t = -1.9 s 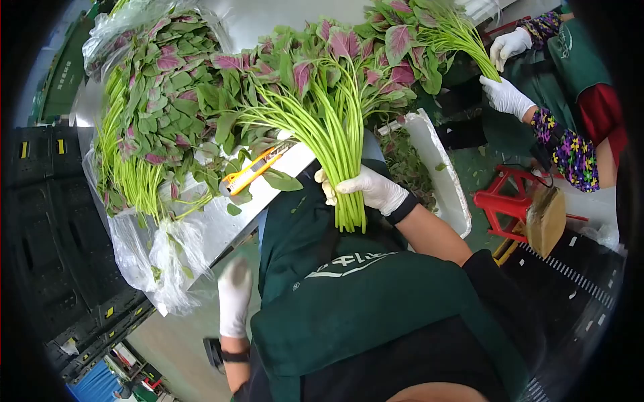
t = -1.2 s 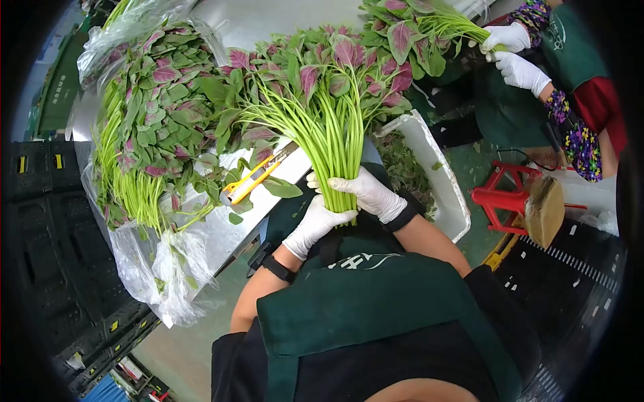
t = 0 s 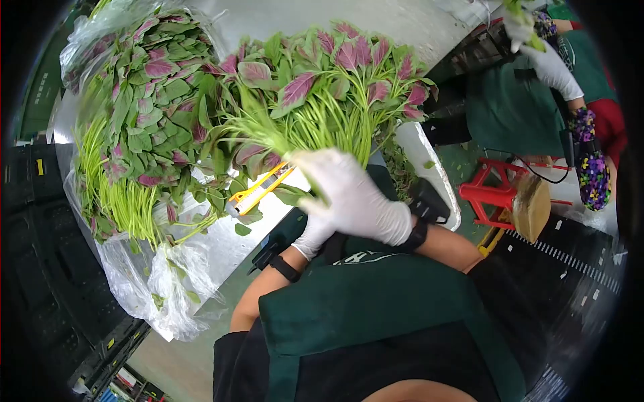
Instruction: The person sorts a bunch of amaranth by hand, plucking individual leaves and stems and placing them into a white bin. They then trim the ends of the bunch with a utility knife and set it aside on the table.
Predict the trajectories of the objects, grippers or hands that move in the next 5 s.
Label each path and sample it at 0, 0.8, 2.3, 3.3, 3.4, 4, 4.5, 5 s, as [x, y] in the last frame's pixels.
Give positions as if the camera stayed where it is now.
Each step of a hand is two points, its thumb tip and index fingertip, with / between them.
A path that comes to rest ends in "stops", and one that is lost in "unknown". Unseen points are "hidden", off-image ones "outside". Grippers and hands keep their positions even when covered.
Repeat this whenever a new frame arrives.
bunch of red-green amaranth: [322, 119] [309, 104] [302, 110] [325, 112] [326, 112] [333, 116] [328, 112] [329, 112]
left hand: [352, 204]/[342, 188] [352, 204]/[344, 190] [352, 204]/[346, 193] [351, 207]/[348, 199] [352, 210]/[349, 199] [355, 217]/[357, 206] stops
right hand: [306, 201]/[297, 162] [283, 145]/[306, 136] [381, 135]/[378, 115] [376, 162]/[385, 157] [375, 161]/[383, 155] [367, 164]/[368, 167] [368, 156]/[374, 148] [363, 149]/[368, 150]

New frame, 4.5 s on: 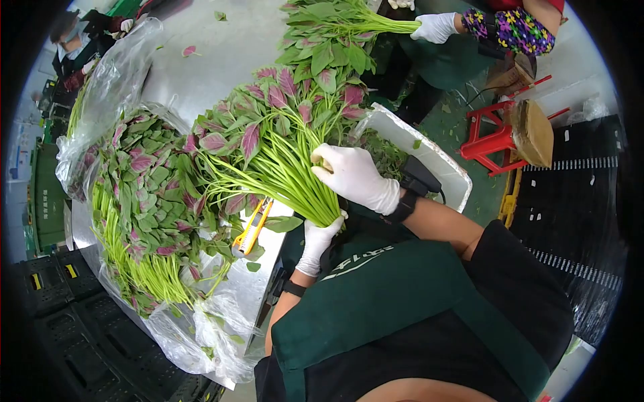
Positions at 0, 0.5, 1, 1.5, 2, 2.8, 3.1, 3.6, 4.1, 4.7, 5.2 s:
bunch of red-green amaranth: [284, 144] [283, 143] [284, 145] [287, 148] [286, 147] [285, 151] [287, 157] [255, 144] [277, 146] [267, 155] [267, 162]
left hand: [341, 217]/[341, 211] [343, 217]/[342, 212] [342, 221]/[340, 213] [344, 227]/[341, 213] [343, 227]/[341, 209] [349, 233]/[346, 220] [351, 230]/[348, 221] [344, 210]/[339, 200] [336, 209]/[327, 196] [337, 209]/[326, 192] [350, 215]/[340, 203]
right hand: [320, 166]/[323, 157] [315, 162]/[321, 160] [435, 65]/[426, 73] [345, 155]/[342, 162] [348, 154]/[340, 153] [334, 145]/[317, 156] [335, 152]/[319, 154] [289, 154]/[296, 144] [322, 174]/[330, 163] [311, 187]/[315, 165] [310, 220]/[310, 161]

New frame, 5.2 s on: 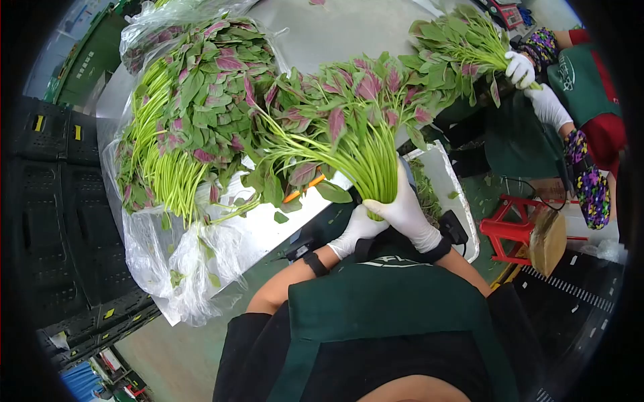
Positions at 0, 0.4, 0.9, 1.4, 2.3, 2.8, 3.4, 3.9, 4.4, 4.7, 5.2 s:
bunch of red-green amaranth: [350, 133] [351, 136] [348, 65] [360, 128] [372, 131] [372, 125] [378, 131] [395, 131] [404, 130] [409, 134] [409, 136]
left hand: [391, 219]/[386, 204] [413, 233]/[409, 212] [392, 202]/[407, 171] [364, 189]/[403, 231] [393, 219]/[403, 216] [393, 223]/[407, 225] [392, 224]/[397, 216] [386, 226]/[394, 214] [386, 224]/[396, 213] stops
right hand: [367, 202]/[393, 153] [375, 187]/[386, 154] [404, 137]/[388, 111] [378, 172]/[360, 165] [382, 188]/[364, 195] [383, 199]/[368, 194] [390, 191]/[399, 200] [439, 157]/[439, 156] [447, 125]/[446, 121] [460, 130]/[458, 126] [451, 129]/[447, 122]

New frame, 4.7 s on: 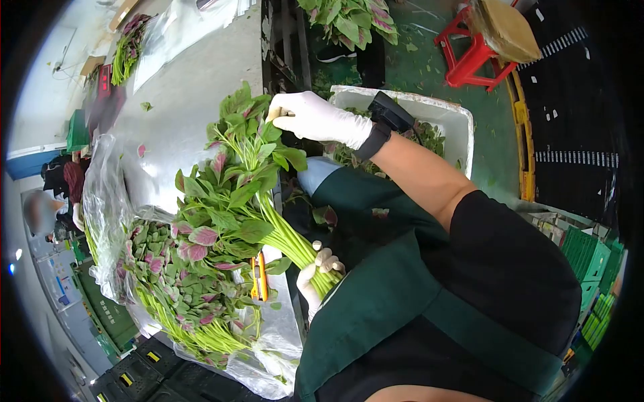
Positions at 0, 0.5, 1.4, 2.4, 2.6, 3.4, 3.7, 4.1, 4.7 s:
bunch of red-green amaranth: [250, 193] [250, 196] [248, 199] [248, 197] [245, 202] [233, 211] [237, 218] [237, 222] [239, 216]
right hand: [276, 124]/[273, 121] [267, 139]/[264, 132] [322, 88]/[314, 87] [231, 79]/[230, 79] [229, 62]/[229, 58] [234, 261]/[227, 259] [226, 232]/[203, 224] [242, 184]/[235, 177] [219, 200]/[218, 192]

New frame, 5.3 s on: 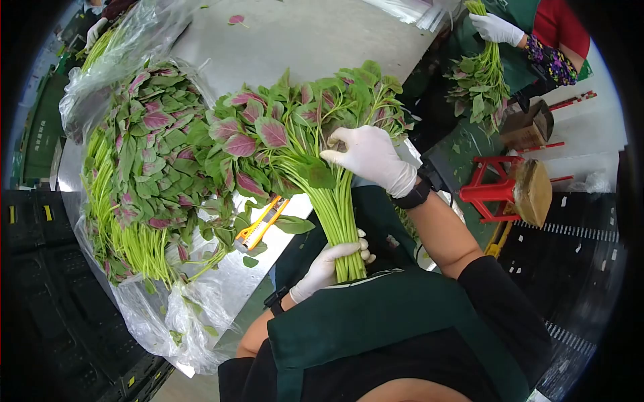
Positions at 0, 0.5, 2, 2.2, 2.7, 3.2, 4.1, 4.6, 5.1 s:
bunch of red-green amaranth: [314, 153] [313, 152] [315, 157] [315, 157] [313, 155] [318, 157] [317, 162] stops
leafy amaranth stem: hidden [338, 155] [458, 104] [432, 146] hidden hidden hidden hidden hidden
leafy amaranth stem: hidden hidden hidden hidden [349, 158] [442, 112] hidden hidden hidden
left hand: [355, 244]/[361, 231] [356, 244]/[360, 232] [358, 244]/[362, 228] [358, 244]/[362, 229] [357, 246]/[361, 230] [356, 246]/[360, 230] [339, 229]/[366, 223] [351, 239]/[359, 228] [354, 238]/[360, 228]
right hand: [331, 150]/[336, 143] [345, 151]/[344, 148] [474, 102]/[464, 100] [443, 148]/[444, 135] [350, 164]/[349, 167] [477, 112]/[468, 110] [328, 208]/[323, 205] [340, 188]/[351, 198] [335, 172]/[345, 174]

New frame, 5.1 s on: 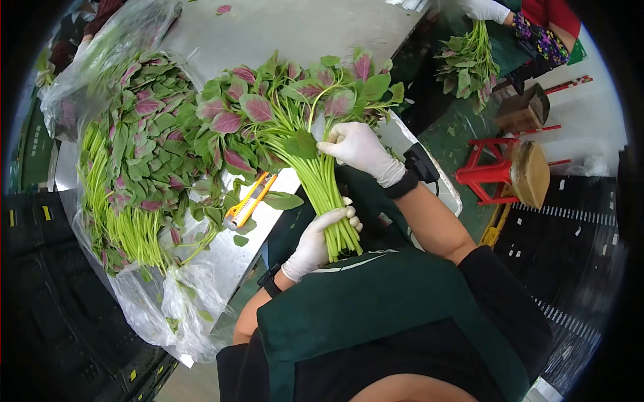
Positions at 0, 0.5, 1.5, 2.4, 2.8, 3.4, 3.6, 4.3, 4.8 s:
bunch of red-green amaranth: [302, 139] [290, 136] [294, 131] [301, 126] [301, 127] [306, 125] [307, 126] [304, 126] [310, 127]
right hand: [321, 146]/[332, 148] [273, 175]/[267, 165] [298, 64]/[300, 44] [370, 59]/[367, 42] [309, 66]/[303, 63] [413, 108]/[408, 98] [384, 106]/[379, 90] [342, 91]/[334, 86] [403, 115]/[404, 101]

